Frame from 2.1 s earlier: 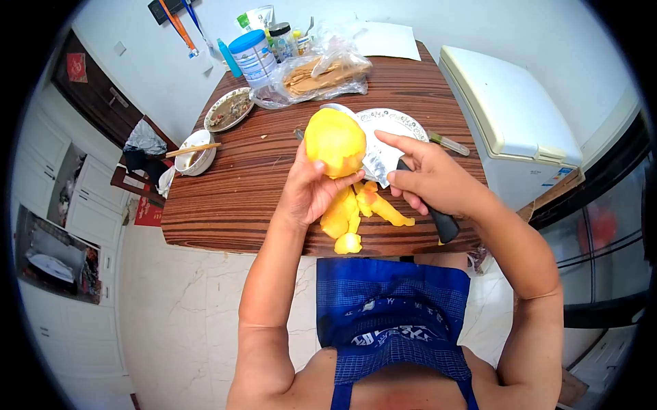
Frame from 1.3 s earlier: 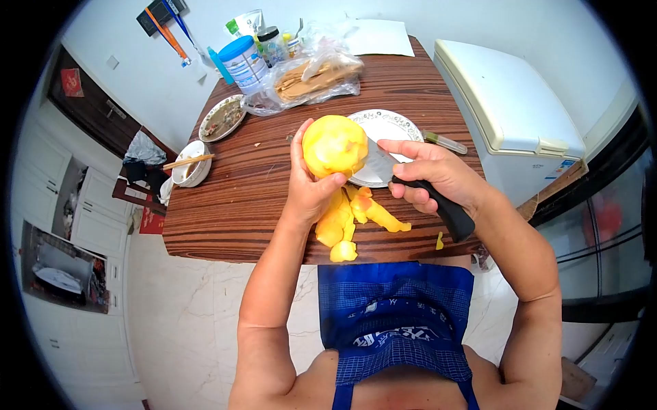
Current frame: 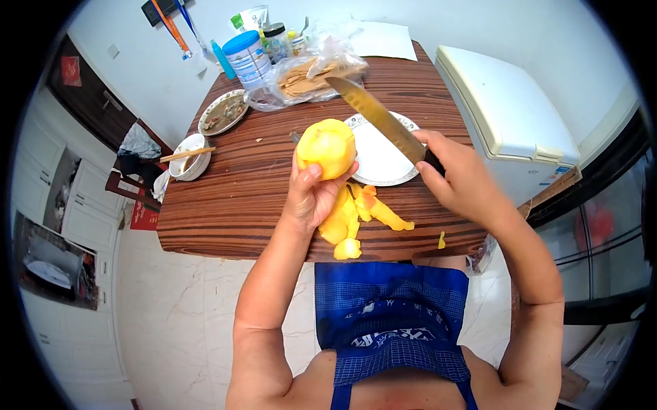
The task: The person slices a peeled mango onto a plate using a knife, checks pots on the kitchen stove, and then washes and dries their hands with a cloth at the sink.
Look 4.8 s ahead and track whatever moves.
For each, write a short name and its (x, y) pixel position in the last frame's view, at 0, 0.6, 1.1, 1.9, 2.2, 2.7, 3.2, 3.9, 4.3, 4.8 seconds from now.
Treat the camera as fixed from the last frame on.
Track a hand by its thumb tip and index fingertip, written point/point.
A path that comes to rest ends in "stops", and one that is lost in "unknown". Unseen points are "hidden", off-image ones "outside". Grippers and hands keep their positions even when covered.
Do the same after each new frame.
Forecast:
peeled yellow mango: (326, 149) (321, 147) (328, 149) (341, 128) (342, 129) (335, 141) (342, 146) (349, 150) (354, 152) (351, 145)
black-handled kitchen knife: (409, 146) (411, 157) (425, 156) (408, 142) (415, 138) (418, 147) (407, 150) (397, 154) (395, 154) (403, 157)
left hand: (318, 165)/(322, 133) (309, 161)/(321, 133) (308, 166)/(336, 132) (330, 131)/(341, 118) (331, 134)/(340, 120) (309, 157)/(341, 124) (319, 160)/(348, 128) (334, 162)/(352, 130) (342, 166)/(356, 135) (332, 153)/(355, 128)
right hand: (425, 167)/(415, 143) (430, 177)/(419, 153) (445, 172)/(419, 131) (433, 165)/(405, 132) (439, 163)/(413, 127) (441, 170)/(422, 134) (432, 178)/(412, 140) (420, 180)/(400, 140) (421, 177)/(395, 140) (413, 171)/(401, 138)

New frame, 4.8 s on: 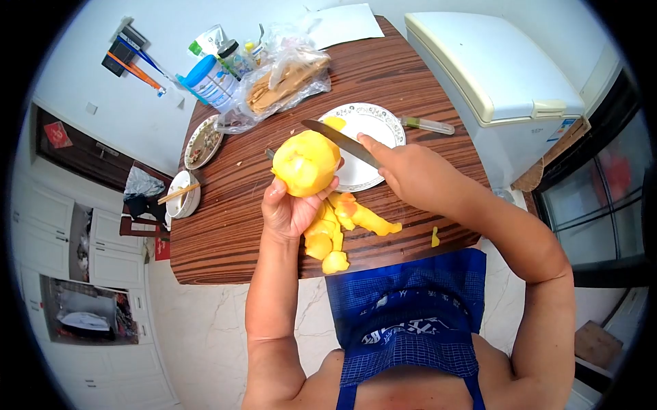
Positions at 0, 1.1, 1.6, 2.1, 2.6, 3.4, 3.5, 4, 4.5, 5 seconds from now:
peeled yellow mango: (306, 163) (289, 160) (295, 160) (296, 161) (305, 161) (297, 162) (298, 162) (301, 161) (296, 152) (299, 153)
black-handled kitchen knife: (372, 158) (381, 160) (369, 157) (365, 161) (361, 161) (376, 166) (378, 166) (372, 156) (390, 158) (391, 160)
left hand: (280, 182)/(311, 140) (248, 171)/(290, 138) (254, 168)/(294, 137) (255, 166)/(295, 137) (269, 168)/(304, 138) (259, 166)/(296, 138) (260, 166)/(297, 139) (265, 165)/(299, 139) (264, 160)/(289, 135) (270, 161)/(295, 139)
right hand: (386, 170)/(366, 136) (406, 180)/(380, 140) (401, 186)/(362, 149) (402, 184)/(366, 155) (400, 184)/(362, 152) (386, 177)/(358, 138) (386, 173)/(355, 137) (403, 175)/(367, 148) (409, 174)/(384, 135) (412, 178)/(387, 138)

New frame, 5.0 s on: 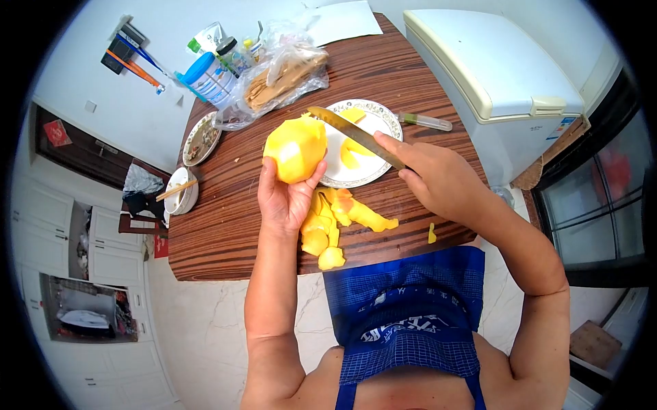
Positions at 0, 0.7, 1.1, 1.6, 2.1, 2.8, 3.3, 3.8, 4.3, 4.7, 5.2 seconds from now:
black-handled kitchen knife: (387, 155) (372, 153) (351, 146) (347, 147) (356, 141) (378, 148) (382, 164) (380, 153) (345, 164) (329, 157) (315, 156)
left hand: (266, 156)/(291, 135) (285, 159)/(285, 140) (303, 161)/(284, 141) (301, 165)/(279, 143) (309, 166)/(281, 142) (262, 154)/(286, 136) (255, 154)/(284, 135) (267, 155)/(278, 138) (287, 160)/(272, 140) (295, 163)/(281, 139) (298, 161)/(284, 137)
right hand: (409, 173)/(383, 133) (404, 175)/(369, 145) (387, 171)/(345, 138) (384, 174)/(338, 140) (393, 157)/(353, 137) (399, 166)/(373, 130) (421, 177)/(380, 155) (424, 171)/(385, 146) (380, 181)/(334, 163) (354, 183)/(322, 158) (343, 182)/(306, 153)

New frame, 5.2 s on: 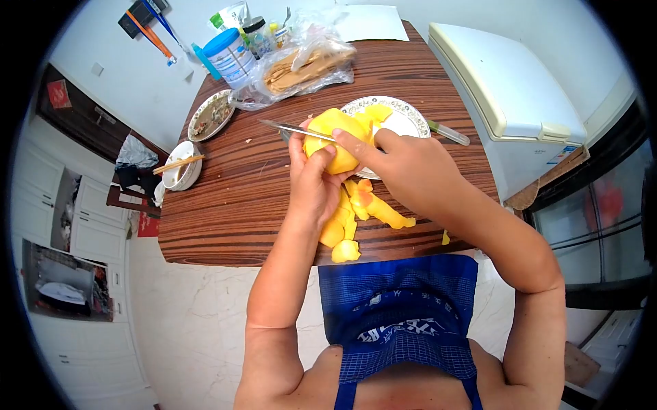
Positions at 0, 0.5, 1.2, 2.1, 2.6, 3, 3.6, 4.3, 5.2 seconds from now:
peeled yellow mango: (335, 141) (335, 142) (345, 142) (352, 138) (356, 133) (361, 136) (361, 120) (361, 129) (360, 134)
black-handled kitchen knife: (354, 143) (399, 139) (400, 143) (405, 145) (396, 148) (395, 153) (386, 152) (396, 158) (392, 165)
left hand: (332, 147)/(315, 122) (321, 146)/(310, 121) (332, 142)/(323, 118) (348, 138)/(344, 115) (348, 132)/(340, 110) (351, 135)/(344, 115) (344, 122)/(348, 106) (361, 150)/(344, 106) (377, 164)/(337, 112)
right hand: (377, 174)/(346, 138) (411, 148)/(394, 113) (413, 157)/(396, 119) (421, 168)/(399, 120) (402, 164)/(396, 149) (396, 167)/(401, 170) (385, 169)/(382, 150) (402, 162)/(400, 171) (394, 170)/(383, 173)

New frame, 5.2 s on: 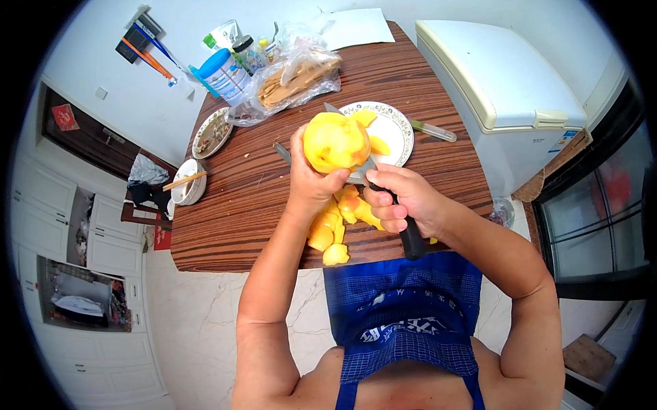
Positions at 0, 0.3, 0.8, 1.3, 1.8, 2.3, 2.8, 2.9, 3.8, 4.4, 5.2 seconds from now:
peeled yellow mango: (336, 142) (334, 143) (329, 140) (309, 135) (302, 134) (305, 135) (310, 139) (310, 140) (326, 146) (327, 141) (302, 133)
black-handled kitchen knife: (368, 169) (363, 170) (359, 170) (360, 168) (392, 127) (389, 126) (390, 120) (389, 114) (347, 112) (353, 117) (344, 116)
left hand: (351, 169)/(315, 124) (351, 168)/(308, 125) (340, 162)/(305, 125) (328, 150)/(290, 131) (289, 144)/(299, 125) (296, 147)/(298, 123) (296, 150)/(302, 125) (294, 151)/(302, 125) (303, 152)/(319, 131) (302, 150)/(322, 128) (280, 139)/(303, 125)
right hand: (370, 174)/(360, 178) (364, 171)/(361, 177) (359, 167)/(358, 174) (360, 171)/(362, 182) (404, 148)/(402, 133) (404, 145)/(396, 129) (402, 133)/(401, 124) (404, 125)/(402, 117) (367, 109)/(375, 104) (366, 118)/(383, 113) (354, 120)/(368, 120)

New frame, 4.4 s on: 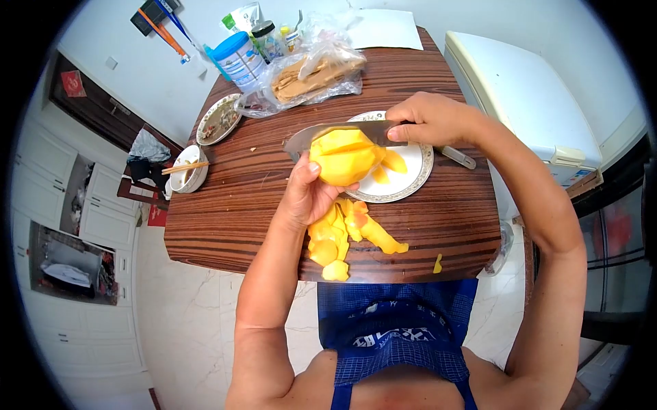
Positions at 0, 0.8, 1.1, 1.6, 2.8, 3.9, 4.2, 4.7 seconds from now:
peeled yellow mango: (344, 155) (317, 140) (320, 139) (329, 142) (341, 130) (336, 126) (345, 121) (352, 109)
black-handled kitchen knife: (375, 131) (366, 130) (375, 132) (366, 136) (383, 138) (424, 125) (433, 138) (439, 126)
left hand: (316, 163)/(340, 138) (293, 145)/(319, 130) (305, 150)/(308, 127) (316, 154)/(318, 133) (330, 155)/(322, 121) (326, 135)/(313, 110) (337, 138)/(322, 108) (350, 143)/(330, 95)
right hand: (390, 136)/(407, 132) (377, 137)/(390, 137) (388, 139)/(400, 136) (387, 139)/(390, 134) (394, 147)/(407, 144) (440, 141)/(451, 142) (445, 144)/(454, 144) (446, 131)/(460, 132)

